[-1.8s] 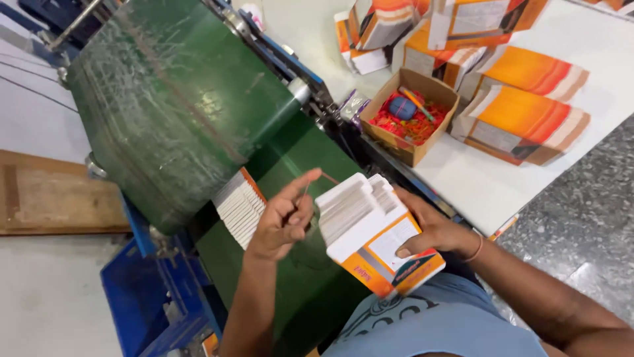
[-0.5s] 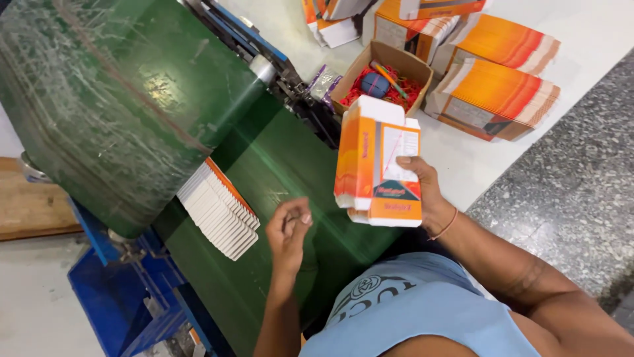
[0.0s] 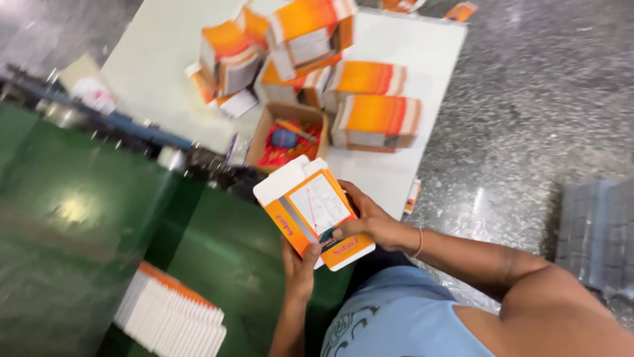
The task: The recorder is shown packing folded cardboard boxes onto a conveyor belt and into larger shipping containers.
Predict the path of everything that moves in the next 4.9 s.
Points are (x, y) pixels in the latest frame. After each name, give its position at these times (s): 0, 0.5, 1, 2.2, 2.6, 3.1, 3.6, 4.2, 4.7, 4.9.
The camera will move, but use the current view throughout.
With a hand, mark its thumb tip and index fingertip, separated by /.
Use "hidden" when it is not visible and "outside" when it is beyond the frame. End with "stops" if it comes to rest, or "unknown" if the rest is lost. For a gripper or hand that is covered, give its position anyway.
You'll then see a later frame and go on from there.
stack of folded orange and white cartons: (312, 213) (428, 1) (420, 29) hidden hidden hidden hidden hidden hidden hidden
stack of folded orange and white cartons: (170, 315) (170, 315) (170, 315) (159, 349) (136, 326) (137, 324) (142, 324) (145, 327) (145, 332) (144, 334)
left hand: (316, 243)/(300, 219) (343, 241)/(340, 229) (348, 243)/(344, 231) outside (133, 330)/(114, 346) (136, 330)/(121, 337) (143, 331)/(131, 336) (150, 334)/(136, 340) (150, 343)/(138, 344) (148, 347)/(139, 347)
right hand: (336, 236)/(328, 182) (422, 34)/outside (414, 49)/(449, 5) (202, 326)/(203, 300) (138, 306)/(135, 284) (134, 306)/(132, 283) (141, 310)/(140, 285) (149, 313)/(146, 288) (152, 316)/(149, 292) (154, 318)/(150, 293)

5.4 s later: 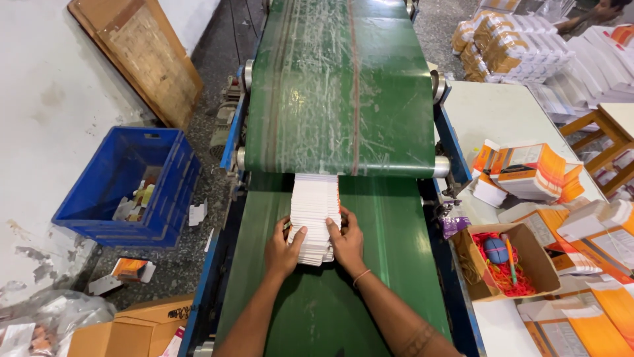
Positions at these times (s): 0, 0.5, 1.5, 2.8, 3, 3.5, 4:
stack of folded orange and white cartons: (315, 218) (315, 222) (318, 226) (316, 236) (320, 223) stops
left hand: (305, 228)/(290, 217) (307, 236)/(289, 222) (310, 247)/(291, 230) (299, 234)/(289, 226) (310, 210)/(299, 202) (310, 222)/(297, 207) (309, 226)/(296, 210)
right hand: (328, 220)/(338, 207) (328, 225)/(337, 212) (330, 233)/(341, 220) (329, 240)/(348, 220) (328, 217)/(348, 200) (328, 223)/(346, 202) (325, 227)/(345, 207)

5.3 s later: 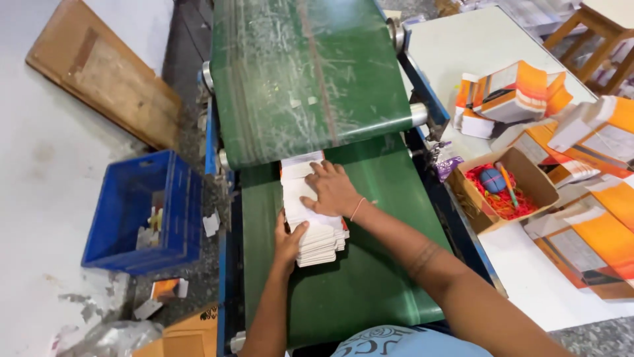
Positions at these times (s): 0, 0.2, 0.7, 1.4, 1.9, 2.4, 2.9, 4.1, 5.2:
stack of folded orange and white cartons: (312, 218) (312, 235) (359, 215) (374, 173) (372, 172) (382, 239) (461, 251) (495, 270) (434, 294)
left hand: (307, 223)/(292, 204) (305, 241)/(293, 222) (349, 256)/(346, 212) (378, 216)/(358, 161) (389, 224)/(355, 172) (370, 245)/(372, 239) (419, 204)/(426, 206) (496, 207)/(493, 200) (348, 220)/(362, 211)
right hand: (304, 200)/(309, 179) (310, 214)/(313, 194) (375, 235)/(389, 184) (378, 215)/(383, 160) (359, 181)/(395, 145) (408, 237)/(394, 202) (484, 260)/(460, 241) (515, 283)/(497, 251) (465, 310)/(427, 268)

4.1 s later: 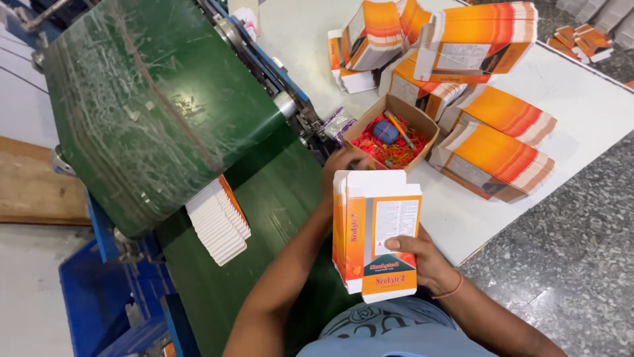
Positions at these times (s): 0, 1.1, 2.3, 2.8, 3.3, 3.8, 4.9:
stack of folded orange and white cartons: (376, 234) (329, 286) (301, 214) (281, 206) (272, 176) (261, 172) outside
thin red rubber band: hidden (240, 274) (303, 202) hidden hidden hidden hidden
left hand: (369, 163)/(364, 157) (199, 272)/(222, 247) (286, 284)/(279, 291) (292, 269)/(250, 235) (290, 212)/(258, 179) (307, 218)/(268, 196) (358, 244)/(355, 229)
right hand: (392, 243)/(379, 211) (353, 292)/(322, 259) (308, 218)/(299, 205) (287, 216)/(313, 158) (283, 220)/(286, 163) (263, 203)/(266, 142) (610, 91)/outside

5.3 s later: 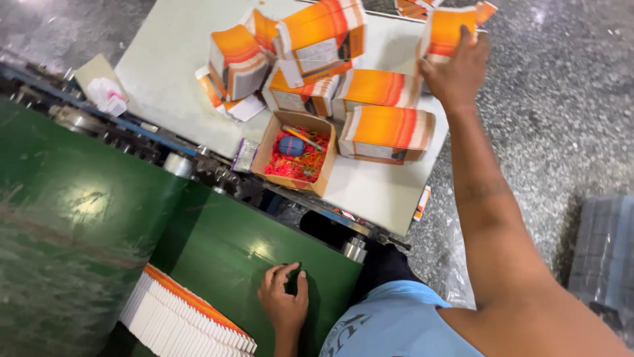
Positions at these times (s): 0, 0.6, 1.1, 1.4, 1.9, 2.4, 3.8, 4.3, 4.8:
stack of folded orange and white cartons: (183, 319) (183, 319) (191, 312) (179, 295) (174, 292) (172, 293) (173, 298) (177, 302) (180, 302)
left hand: (302, 274)/(294, 265) (273, 294)/(265, 287) outside (151, 344)/(135, 352) (134, 342)/(113, 341) (138, 342)/(119, 340) (144, 347)/(121, 344) (156, 346)/(135, 345) outside/(133, 350)
right hand: (423, 65)/(467, 26) (255, 241)/(248, 221) (215, 350)/(210, 328) (160, 356)/(137, 324) (148, 345)/(125, 315) (150, 348)/(127, 315) (156, 352)/(131, 317) (165, 351)/(141, 314) (169, 356)/(147, 317)

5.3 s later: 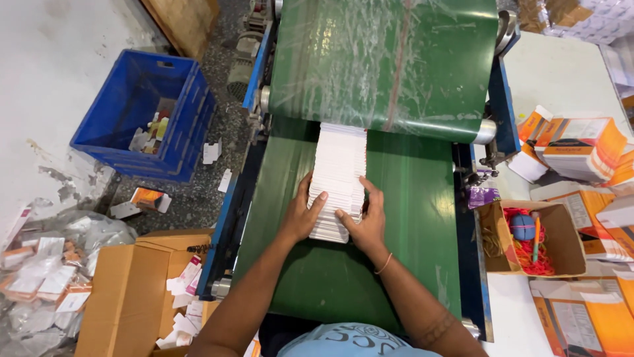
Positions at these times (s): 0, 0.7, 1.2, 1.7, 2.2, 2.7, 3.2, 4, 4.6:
stack of folded orange and white cartons: (338, 183) (337, 186) (332, 187) (327, 183) (329, 220) (425, 179) (429, 170) (426, 174) (417, 250)
left hand: (324, 194)/(312, 171) (324, 200)/(309, 175) (317, 200)/(304, 181) (319, 176)/(308, 158) (319, 225)/(308, 192) (401, 223)/(412, 169) (409, 215)/(419, 150) (408, 226)/(401, 171) (410, 253)/(410, 237)
right hand: (337, 211)/(362, 180) (335, 216)/(362, 184) (345, 212)/(369, 177) (328, 165)/(335, 139) (332, 212)/(342, 178) (421, 216)/(470, 162) (421, 219)/(446, 164) (421, 175)/(473, 150) (439, 263)/(430, 238)

